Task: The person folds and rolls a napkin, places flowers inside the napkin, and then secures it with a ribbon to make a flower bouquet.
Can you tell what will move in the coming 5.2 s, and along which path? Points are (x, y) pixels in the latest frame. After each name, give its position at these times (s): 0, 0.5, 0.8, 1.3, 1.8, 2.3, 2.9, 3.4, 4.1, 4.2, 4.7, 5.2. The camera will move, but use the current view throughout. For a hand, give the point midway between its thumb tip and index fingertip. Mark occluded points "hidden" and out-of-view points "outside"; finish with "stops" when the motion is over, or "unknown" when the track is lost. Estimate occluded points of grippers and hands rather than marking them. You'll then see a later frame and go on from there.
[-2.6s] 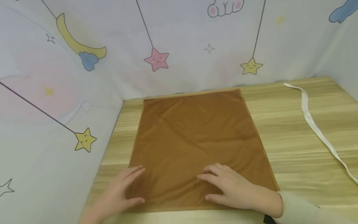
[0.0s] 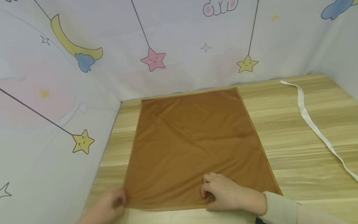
brown cloth napkin: (196, 148) (196, 146) (197, 145) (199, 143) (200, 142) (202, 140) (205, 137) (209, 136) (215, 133) (216, 132) (219, 130) (221, 130)
left hand: (122, 204) (126, 179) (130, 164) (141, 145) (150, 131) (162, 115) (176, 102) (188, 91) (203, 85) (205, 84) (213, 81) (218, 81)
right hand: (202, 203) (202, 203) (203, 201) (205, 196) (209, 191) (216, 176) (224, 163) (232, 155) (241, 149) (242, 148) (247, 143) (251, 139)

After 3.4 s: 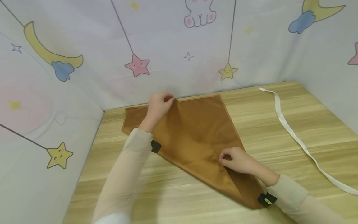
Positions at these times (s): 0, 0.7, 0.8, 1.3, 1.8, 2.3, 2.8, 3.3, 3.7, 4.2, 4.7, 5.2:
brown cloth napkin: (195, 142) (201, 138) (201, 138) (205, 135) (207, 135) (210, 133) (213, 133) (213, 133) (215, 131) (217, 131) (217, 132) (212, 133)
left hand: (172, 98) (187, 92) (188, 91) (196, 88) (201, 88) (204, 87) (209, 87) (210, 88) (213, 89) (214, 91) (212, 92) (217, 115)
right hand: (216, 160) (225, 153) (226, 153) (231, 147) (234, 144) (236, 142) (238, 142) stops

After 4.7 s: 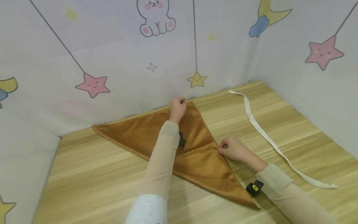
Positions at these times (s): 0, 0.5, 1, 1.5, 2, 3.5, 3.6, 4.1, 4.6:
brown cloth napkin: (191, 143) (186, 146) (180, 142) (179, 141) (179, 141) (180, 142) stops
left hand: (182, 101) (190, 126) (193, 169) (196, 185) (195, 186) unknown
right hand: (216, 150) (215, 150) (216, 148) (220, 158) (240, 194) (247, 204) stops

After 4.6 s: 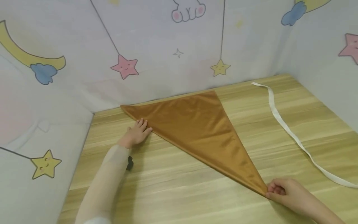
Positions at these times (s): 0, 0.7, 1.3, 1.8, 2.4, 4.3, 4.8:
left hand: (148, 124) (138, 115) (132, 110) (132, 108) (197, 137) (254, 197) (253, 191)
right hand: (262, 193) (262, 195) (263, 197) (262, 196) (263, 196) (259, 195) (254, 190)

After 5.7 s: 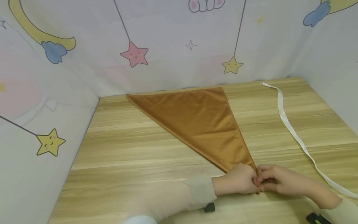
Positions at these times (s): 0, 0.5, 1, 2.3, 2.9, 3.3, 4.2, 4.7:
left hand: (250, 189) (247, 188) (245, 185) (241, 183) (237, 179) (236, 177) (234, 174) (232, 174)
right hand: (254, 188) (252, 184) (247, 181) (245, 178) (242, 176) (241, 175) (237, 172) (235, 171)

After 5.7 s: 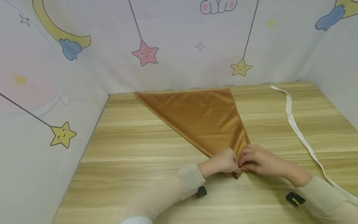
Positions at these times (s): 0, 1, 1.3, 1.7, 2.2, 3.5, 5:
left hand: (232, 171) (229, 167) (227, 167) (226, 166) (226, 167) (222, 164) (220, 161)
right hand: (236, 167) (231, 164) (231, 164) (231, 163) (230, 161) (226, 160) (221, 155)

